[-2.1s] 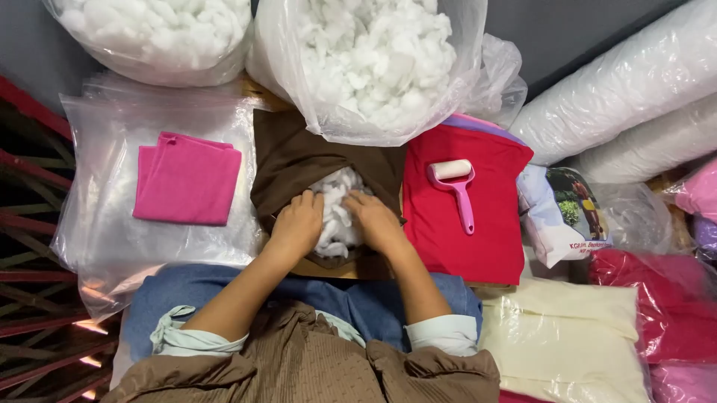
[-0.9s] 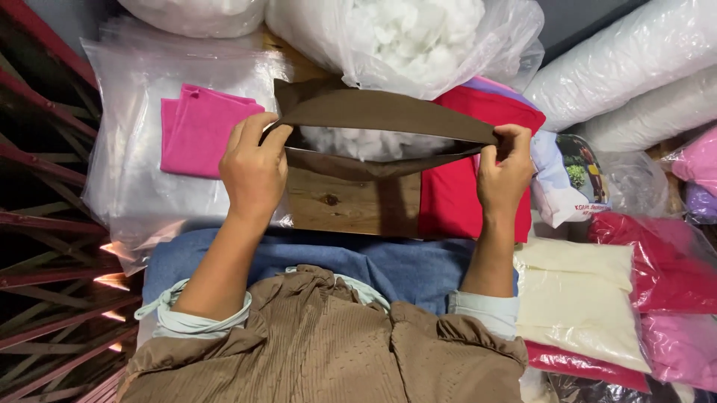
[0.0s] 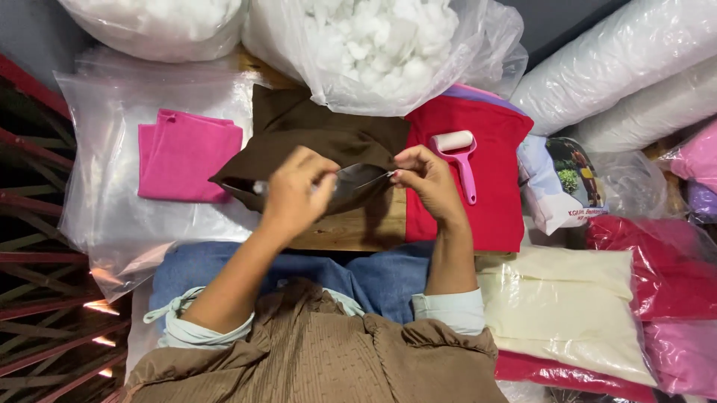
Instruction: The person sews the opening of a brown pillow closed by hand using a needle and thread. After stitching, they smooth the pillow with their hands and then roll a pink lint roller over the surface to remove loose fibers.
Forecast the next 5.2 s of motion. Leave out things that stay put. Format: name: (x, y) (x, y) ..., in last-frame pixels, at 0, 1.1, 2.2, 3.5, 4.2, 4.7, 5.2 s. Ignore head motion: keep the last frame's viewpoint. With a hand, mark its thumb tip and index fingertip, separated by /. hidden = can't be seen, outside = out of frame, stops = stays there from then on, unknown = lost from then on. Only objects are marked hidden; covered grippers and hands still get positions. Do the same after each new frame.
left hand: (330, 179)/(334, 172) (371, 188)/(365, 188) (365, 180)/(361, 180) (369, 190)/(367, 181) (373, 197)/(376, 192) (372, 183)/(374, 176) (374, 188)/(376, 184)
right hand: (395, 175)/(398, 158) (379, 198)/(379, 175) (376, 191)/(377, 178) (377, 180)/(375, 177) (382, 149)/(380, 152) (379, 181)/(379, 171) (384, 171)/(383, 170)

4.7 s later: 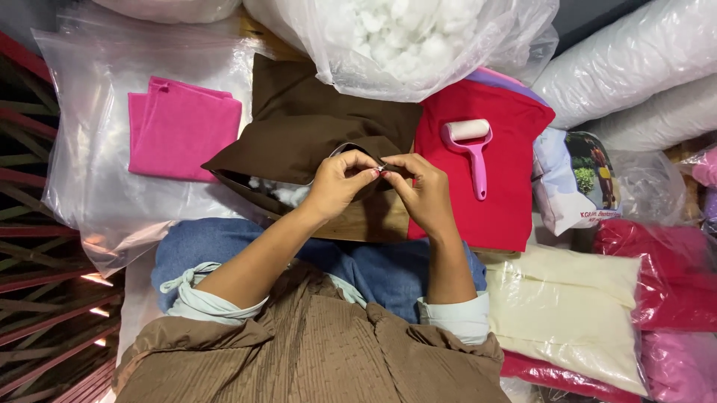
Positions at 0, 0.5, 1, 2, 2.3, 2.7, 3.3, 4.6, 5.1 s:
brown stuffed pillow: (318, 139) (320, 138) (319, 137) (319, 135) (320, 134) (318, 138) (346, 150) (327, 139) (322, 138)
left hand: (376, 175)/(379, 168) (377, 181)/(380, 177) (370, 176)/(371, 174) (376, 171)/(378, 168) (376, 173)/(378, 169) (373, 170)/(371, 171) (310, 195)/(290, 154) (371, 191)/(371, 180) (377, 177)/(376, 172)
right hand: (384, 174)/(384, 163) (390, 164)/(389, 163) (387, 179)/(390, 173) (396, 167)/(393, 161) (388, 170)/(389, 162) (396, 169)/(397, 165) (465, 136)/(466, 135) (411, 149)/(411, 146) (388, 172)/(386, 167)

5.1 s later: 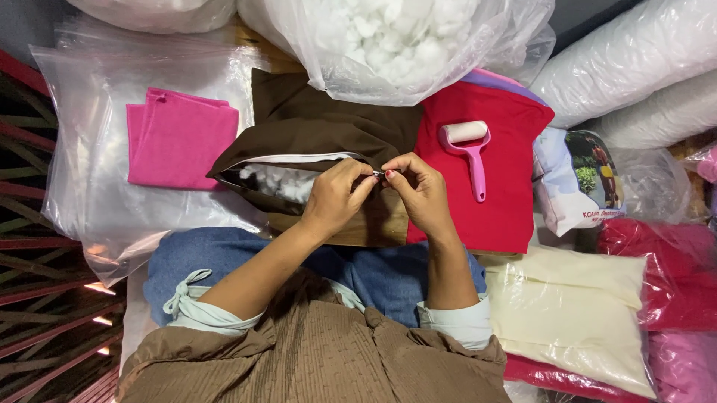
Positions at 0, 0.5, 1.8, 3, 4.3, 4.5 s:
left hand: (374, 180)/(373, 174) (370, 182)/(367, 186) (373, 183)/(371, 182) (367, 151)/(371, 149) (367, 167)/(374, 174) (371, 165)/(377, 171)
right hand: (386, 174)/(383, 169) (387, 166)/(394, 169) (400, 173)/(400, 167) (387, 170)/(384, 163) stops

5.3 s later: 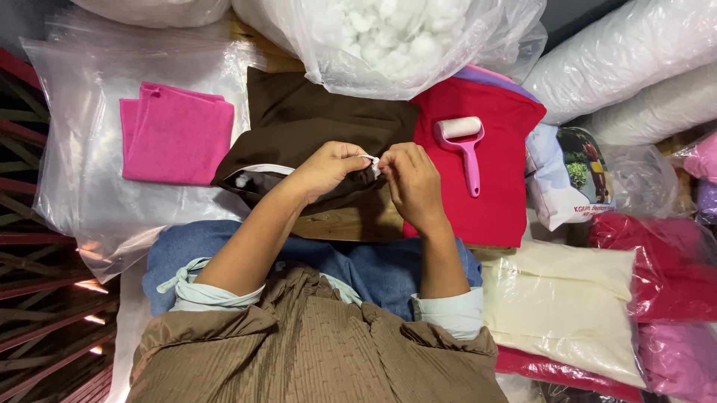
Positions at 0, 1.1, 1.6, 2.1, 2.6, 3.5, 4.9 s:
left hand: (366, 162)/(372, 169) (367, 164)/(368, 165) (374, 170)/(378, 168) (360, 158)/(364, 159) (362, 165)/(374, 163) (372, 175)/(371, 169) (361, 160)/(372, 144)
right hand: (382, 161)/(383, 166) (472, 147)/(468, 149) (388, 162)/(389, 155) (391, 164)/(388, 171) (445, 151)/(443, 154) (382, 170)/(380, 170) (409, 182)/(410, 168)

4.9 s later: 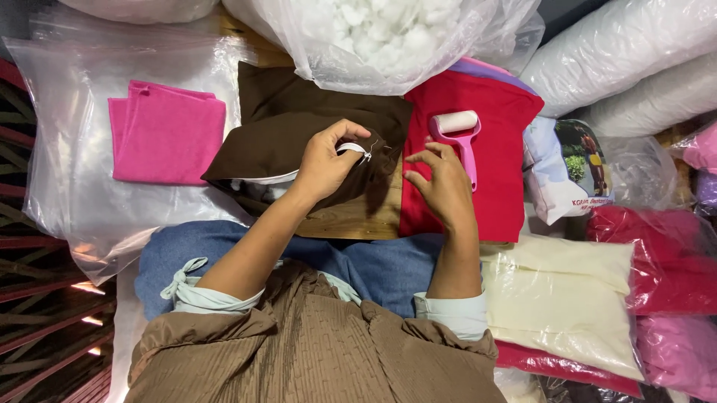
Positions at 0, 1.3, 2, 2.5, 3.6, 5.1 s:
left hand: (359, 154)/(369, 138) (377, 157)/(369, 158) (369, 171)/(361, 171) (374, 167)/(369, 165) (376, 170)/(374, 159) (361, 160)/(367, 156)
right hand: (408, 176)/(408, 161) (387, 160)/(385, 159) (389, 160)/(392, 157) (383, 152)/(385, 158) (395, 157)/(394, 164) (386, 165)/(381, 161)

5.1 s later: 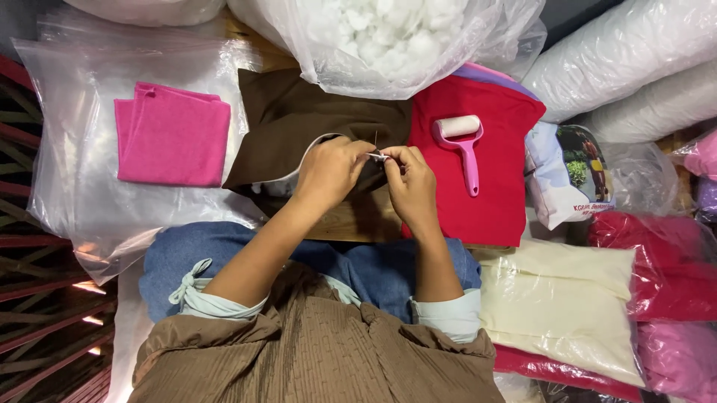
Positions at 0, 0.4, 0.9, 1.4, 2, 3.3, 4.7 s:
left hand: (362, 159)/(368, 154) (364, 160)/(362, 167) (364, 163)/(371, 167) (370, 174)/(373, 153) (374, 169)/(376, 154) (378, 164)/(380, 158) (373, 161)/(372, 130)
right hand: (387, 164)/(381, 159) (385, 162)/(374, 169) (381, 157)/(378, 159) (383, 158)/(380, 163) (387, 157)/(384, 162) (389, 160)/(388, 161) (384, 163)/(391, 148)

